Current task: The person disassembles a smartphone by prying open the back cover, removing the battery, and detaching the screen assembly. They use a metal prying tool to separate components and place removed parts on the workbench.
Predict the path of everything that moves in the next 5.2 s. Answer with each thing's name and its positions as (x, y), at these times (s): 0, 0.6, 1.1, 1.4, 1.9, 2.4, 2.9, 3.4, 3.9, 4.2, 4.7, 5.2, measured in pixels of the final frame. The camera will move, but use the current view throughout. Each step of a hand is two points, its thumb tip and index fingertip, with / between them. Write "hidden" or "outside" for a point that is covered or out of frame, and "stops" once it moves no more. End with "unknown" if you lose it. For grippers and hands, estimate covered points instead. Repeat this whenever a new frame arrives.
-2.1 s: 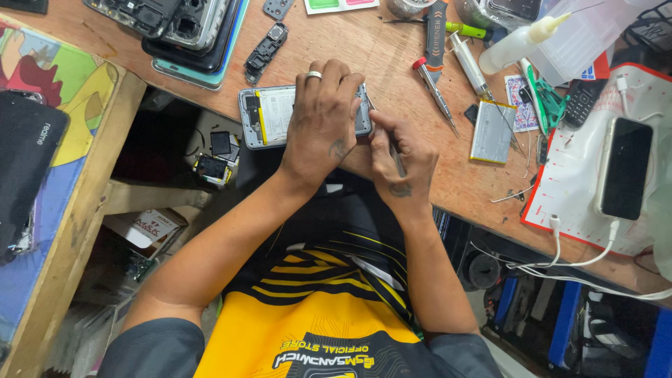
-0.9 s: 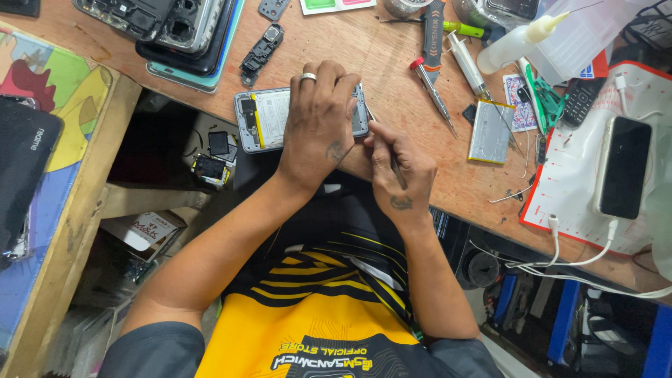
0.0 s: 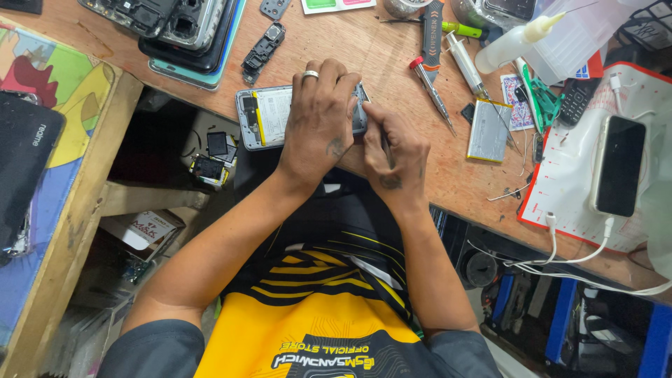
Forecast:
metal tweezers: (381, 134) (388, 141) (386, 131) (417, 130) (411, 136) (401, 142) (411, 137) (411, 135) (402, 145) (398, 147) (392, 145) (390, 124)
left hand: (355, 101)/(359, 74) (355, 103)/(357, 76) (354, 102)/(359, 73) (352, 95)/(366, 82) (369, 76)/(364, 79) (368, 67)/(356, 71) (371, 85)/(370, 82) (362, 87)/(367, 84) (376, 74)/(358, 81) (357, 89)/(359, 81) (355, 92)/(357, 82) (351, 93)/(353, 78)
right hand: (372, 120)/(367, 104) (377, 128)/(372, 113) (377, 119)/(370, 103) (408, 116)/(401, 102) (402, 125)/(394, 112) (389, 130)/(384, 115) (402, 125)/(397, 108) (401, 125)/(396, 107) (390, 133)/(385, 118) (386, 134)/(382, 119) (381, 132)/(377, 117) (381, 127)/(382, 104)

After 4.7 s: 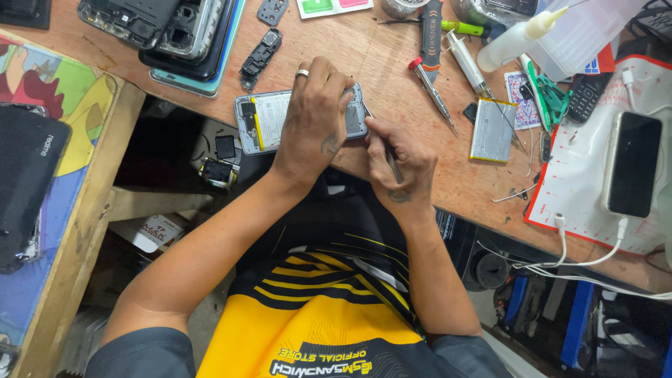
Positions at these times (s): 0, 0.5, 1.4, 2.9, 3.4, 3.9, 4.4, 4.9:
metal tweezers: (386, 147) (383, 125) (382, 141) (389, 141) (392, 144) (390, 143) (389, 141) (400, 128)
right hand: (375, 134)/(370, 119) (375, 129)/(374, 106) (369, 131)/(363, 110) (377, 130)/(369, 113) (380, 132)/(373, 117) (378, 133)/(368, 117) (376, 130)/(367, 114) (387, 116)/(383, 101)

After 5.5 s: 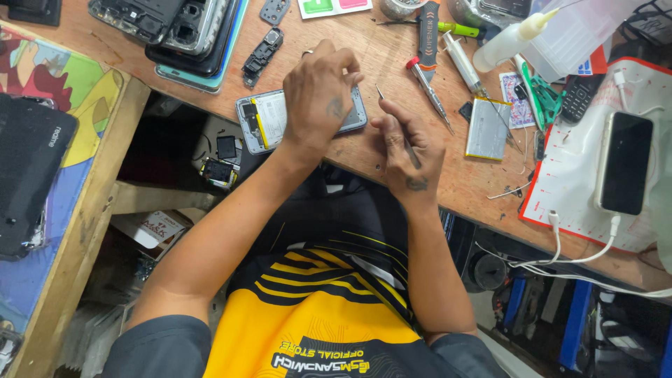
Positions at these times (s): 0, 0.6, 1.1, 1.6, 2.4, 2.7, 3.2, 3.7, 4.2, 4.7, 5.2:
smartphone screen assembly with battery: (300, 118) (302, 113) (309, 118) (313, 119) (313, 122) (309, 119) (312, 81) (323, 85) (356, 93) (357, 96) (352, 123)
blue-edged phone midframe: (304, 117) (306, 112) (314, 117) (317, 118) (317, 121) (313, 118) (312, 81) (321, 85) (339, 101) (341, 105) (346, 120)
metal tweezers: (400, 130) (390, 113) (395, 109) (398, 107) (405, 116) (397, 119) (409, 117) hidden hidden hidden hidden
left hand: (360, 73)/(351, 74) (357, 131)/(333, 78) (375, 138)/(343, 85) (368, 138)/(345, 85) (366, 143)/(345, 89) (364, 142)/(342, 87) (343, 49)/(325, 15) (306, 18)/(337, 26) (312, 44)/(326, 23) (307, 72)/(325, 52) (305, 106)/(322, 77)
right hand: (389, 121)/(386, 107) (368, 101)/(367, 91) (372, 99)/(367, 98) (374, 93)/(373, 98) (382, 108)/(371, 100) (373, 114)/(370, 98) (404, 142)/(393, 111) (388, 119)/(419, 68) (347, 150)/(373, 71) (349, 160)/(374, 68) (365, 171)/(357, 86)

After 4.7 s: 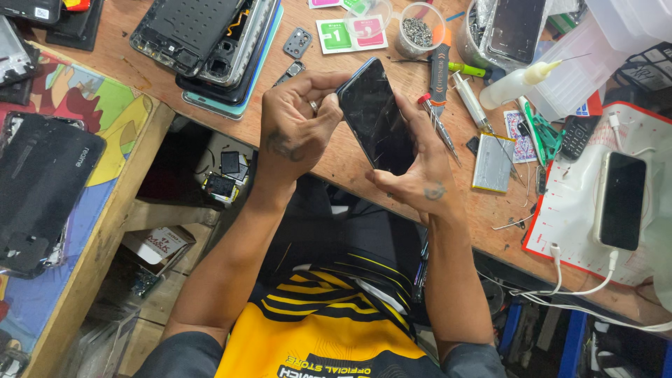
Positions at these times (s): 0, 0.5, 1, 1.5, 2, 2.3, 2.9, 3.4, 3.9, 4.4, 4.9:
smartphone screen assembly with battery: (378, 121) (371, 145) (365, 141) (392, 89) (409, 90) (408, 87) (394, 98) (386, 103) (368, 112) stops
blue-edged phone midframe: (362, 128) (366, 142) (361, 137) (391, 88) (408, 90) (407, 87) (381, 96) (367, 98) hidden hidden hidden
left hand: (335, 97)/(351, 79) (329, 127)/(346, 101) (323, 114)/(331, 115) (352, 152)/(348, 135) (370, 165)/(361, 153) (366, 161)/(362, 151) (375, 121)/(384, 81) (361, 105)/(364, 99) (331, 80)/(339, 60) (315, 83)/(321, 89) (318, 85)/(325, 76)
right hand: (366, 179)/(393, 95) (380, 190)/(378, 111) (388, 179)/(370, 106) (386, 143)/(405, 94) (377, 152)/(419, 85) (375, 147)/(425, 78) (366, 157)/(414, 70) (359, 162)/(410, 70) (358, 172)/(403, 78) (361, 176)/(390, 79) (357, 165)/(386, 73)

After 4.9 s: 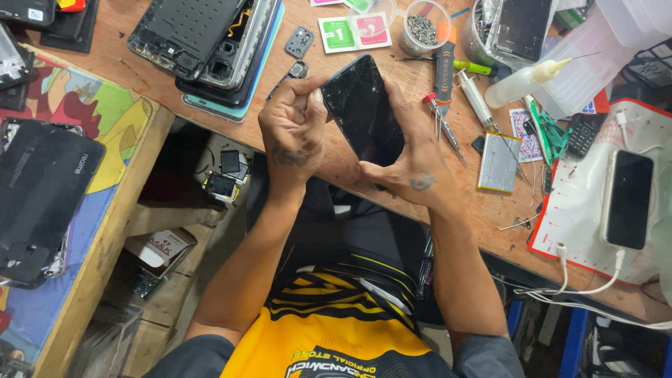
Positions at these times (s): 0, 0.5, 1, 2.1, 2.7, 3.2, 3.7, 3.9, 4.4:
smartphone screen assembly with battery: (366, 116) (370, 125) (373, 134) (386, 89) (394, 108) (398, 112) (329, 92) (259, 104) (183, 147)
blue-edged phone midframe: hidden hidden hidden (376, 87) (345, 90) (324, 86) outside outside outside
left hand: (320, 90)/(327, 81) (316, 116)/(323, 107) (330, 127)/(338, 103) (368, 142)/(372, 95) (328, 121)/(341, 101) (290, 103)/(285, 83) outside outside outside
right hand: (360, 169)/(389, 77) (378, 180)/(384, 86) (381, 183)/(370, 94) (382, 139)/(396, 94) (413, 130)/(412, 99) (417, 132)/(420, 101) (356, 124)/(348, 81) (296, 134)/(281, 88) (228, 169)/(210, 125)

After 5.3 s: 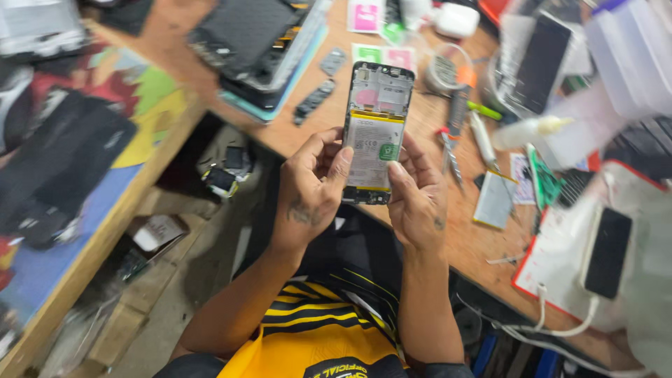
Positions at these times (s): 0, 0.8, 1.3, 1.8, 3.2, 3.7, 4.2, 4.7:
smartphone screen assembly with battery: (376, 133) (363, 138) (360, 138) (360, 142) (350, 143) stops
left hand: (351, 148)/(351, 132) (365, 120)/(374, 128) (367, 131)/(377, 130) (367, 145)/(373, 130) (351, 141)/(371, 140) (350, 138)/(371, 141) (352, 143)/(367, 145) (349, 137)/(365, 139)
right hand: (393, 166)/(398, 132) (384, 159)/(383, 133) (389, 156)/(393, 131) (386, 148)/(388, 136) (379, 151)/(386, 145) (374, 90)/(379, 76) (383, 89)/(386, 87) (424, 47)/(425, 52)

